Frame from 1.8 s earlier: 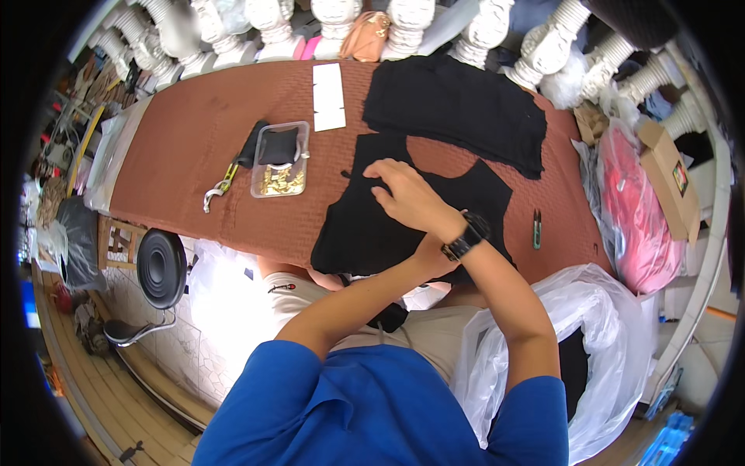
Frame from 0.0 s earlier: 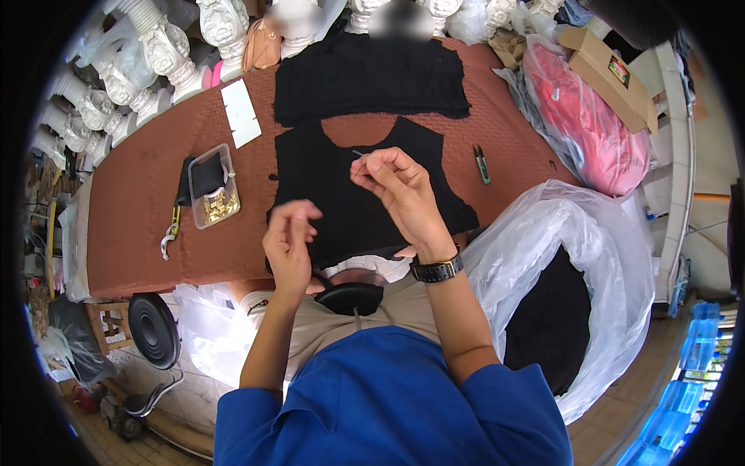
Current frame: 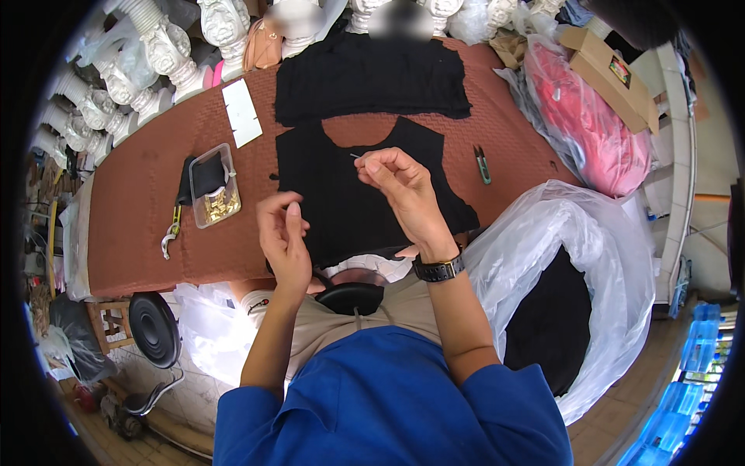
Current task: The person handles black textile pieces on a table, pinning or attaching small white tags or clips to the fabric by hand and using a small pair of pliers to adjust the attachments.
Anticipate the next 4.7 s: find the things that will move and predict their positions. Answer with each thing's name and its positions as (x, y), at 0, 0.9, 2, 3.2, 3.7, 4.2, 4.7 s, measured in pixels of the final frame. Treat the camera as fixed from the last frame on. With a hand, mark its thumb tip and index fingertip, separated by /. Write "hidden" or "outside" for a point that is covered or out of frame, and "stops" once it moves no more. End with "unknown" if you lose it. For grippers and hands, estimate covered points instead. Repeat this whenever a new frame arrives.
black fabric panel with small white tag: (355, 198) (355, 198) (366, 115) (360, 199) stops
left hand: (299, 208)/(299, 197) (387, 173)/(383, 168) (334, 7)/(350, 2) (346, 169)/(350, 133) (344, 174)/(341, 137) (341, 171)/(331, 130) (343, 173)/(332, 133)
right hand: (373, 167)/(366, 166) (535, 143)/(535, 146) outside (366, 175)/(359, 175) (373, 183)/(359, 172) (373, 183)/(360, 167) (367, 180)/(356, 171)

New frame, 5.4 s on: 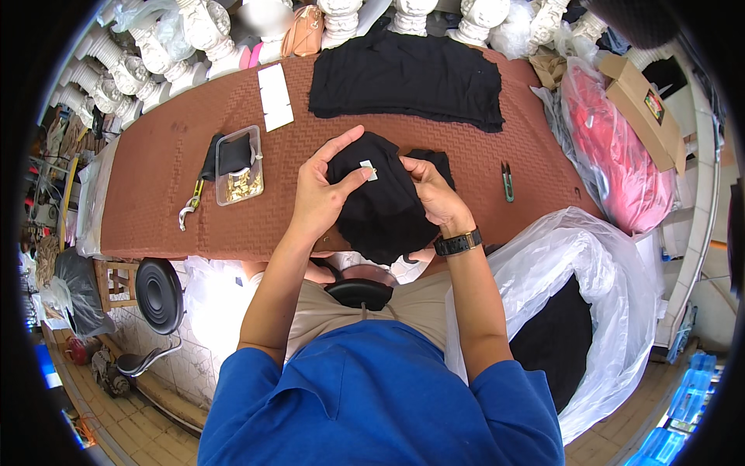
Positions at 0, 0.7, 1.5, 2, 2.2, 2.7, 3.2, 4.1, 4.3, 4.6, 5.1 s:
right hand: (393, 187)/(377, 165) (392, 185)/(377, 164) (392, 184)/(376, 165) (391, 188)/(375, 167) (392, 189)/(375, 167) (408, 157)/(410, 139) (403, 145)/(402, 144) (400, 174)/(394, 166) (391, 175)/(385, 166) stops

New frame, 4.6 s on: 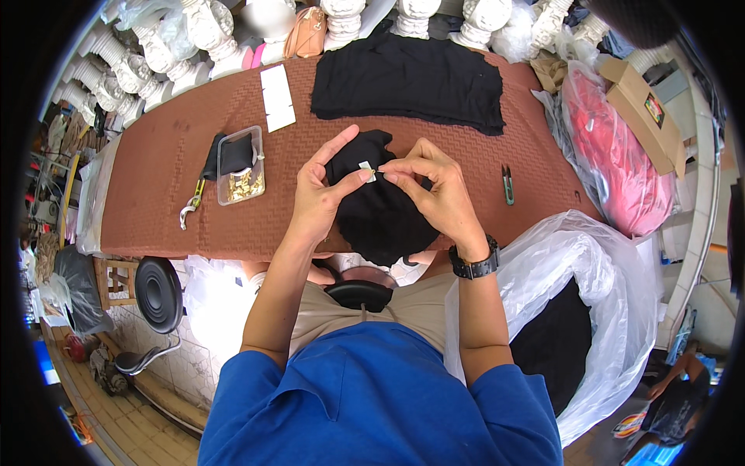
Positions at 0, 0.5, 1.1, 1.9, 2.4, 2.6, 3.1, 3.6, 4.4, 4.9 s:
sewing needle with thread: (377, 171) (376, 170) (378, 173) (385, 177) (375, 163) (501, 148) (388, 167) (379, 167) (381, 171) (383, 173)
right hand: (395, 176)/(386, 166) (394, 178)/(385, 165) (394, 176)/(389, 167) (396, 174)/(394, 166) (393, 159)/(390, 156) (472, 135)/(474, 130) (403, 172)/(396, 163) (399, 172)/(390, 163) stops

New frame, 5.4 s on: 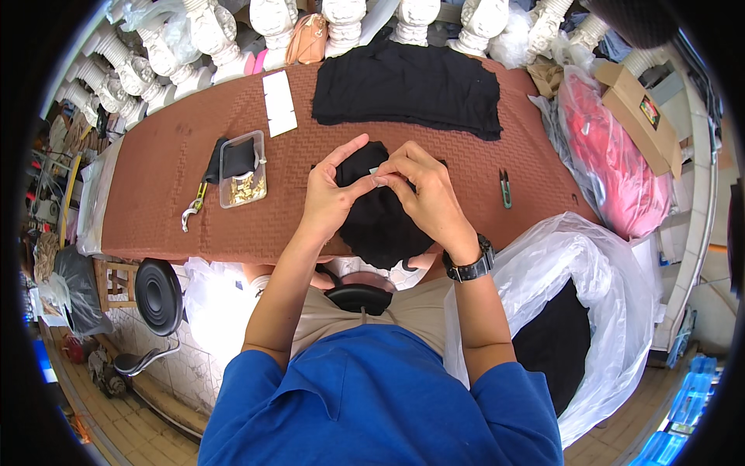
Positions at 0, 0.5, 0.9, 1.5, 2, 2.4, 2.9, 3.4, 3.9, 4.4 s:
sewing needle with thread: (375, 176) (380, 173) (384, 171) (378, 173) (381, 174) (383, 175) (384, 177) (375, 177) (471, 160) (378, 174)
right hand: (389, 175)/(386, 168) (493, 155)/(494, 148) (401, 177)/(394, 168) (397, 179)/(389, 168) (400, 177)/(392, 170) (397, 177)/(393, 170) (395, 181)/(391, 170) (387, 175)/(386, 170) (449, 153)/(448, 149) (394, 180)/(391, 173)

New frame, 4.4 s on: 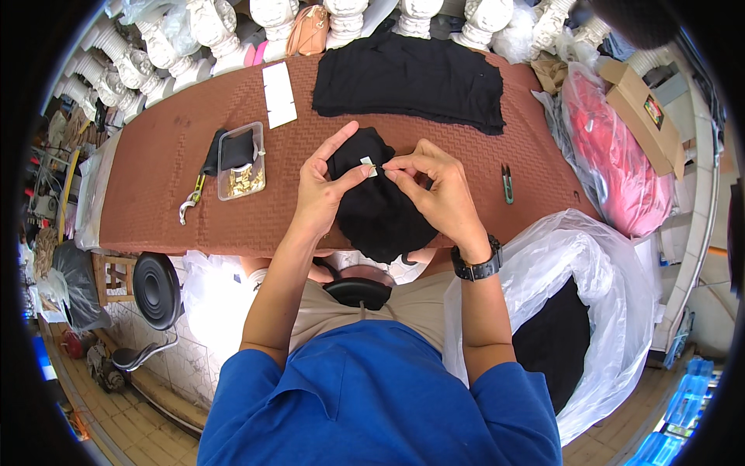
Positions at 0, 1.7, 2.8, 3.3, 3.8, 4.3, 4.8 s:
black fabric panel with small white tag: (380, 205) (388, 197) (379, 206) (372, 211) (370, 220) (386, 204) (393, 192)
sewing needle with thread: (380, 167) (380, 182) hidden (355, 167) hidden hidden hidden
left hand: (373, 171)/(359, 126) (372, 182)/(379, 156) (333, 161)/(352, 161) (343, 168)/(352, 166) (349, 184)/(355, 171) (357, 173)/(364, 178) (346, 162)/(362, 173)
right hand: (396, 173)/(393, 165) (403, 117)/(389, 125) (392, 185)/(392, 174) (367, 168)/(365, 158) (338, 191)/(335, 185) (283, 310)/(275, 301) (319, 245)/(313, 238)

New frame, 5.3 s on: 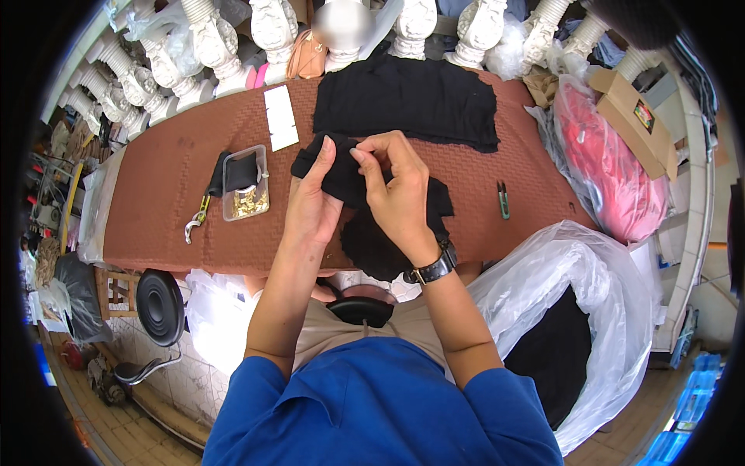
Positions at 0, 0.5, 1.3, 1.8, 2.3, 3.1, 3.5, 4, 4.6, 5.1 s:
black fabric panel with small white tag: (364, 204) (377, 221) (372, 219) (372, 218) (374, 219) (375, 223) (375, 225) (374, 223) (366, 224) (363, 217)
sewing needle with thread: (355, 147) (382, 167) (367, 180) (369, 173) (370, 174) (369, 178) (367, 178) (366, 184) (363, 176) (368, 177)
left hand: (327, 140)/(339, 138) (357, 173)/(365, 169) (347, 171)/(358, 168) (350, 173)/(359, 171) (354, 176)/(362, 173) (356, 177)/(362, 181) (355, 179)/(360, 181) (347, 177)/(355, 172) (337, 171)/(345, 172) (349, 177)/(353, 175)
right hand: (363, 153)/(366, 152) (386, 171)/(391, 170) (371, 187)/(374, 179) (371, 185)/(372, 175) (371, 184)/(373, 176) (370, 188)/(370, 180) (369, 187)/(369, 180) (369, 191)/(370, 182) (367, 186)/(369, 180) (371, 181)/(376, 181)

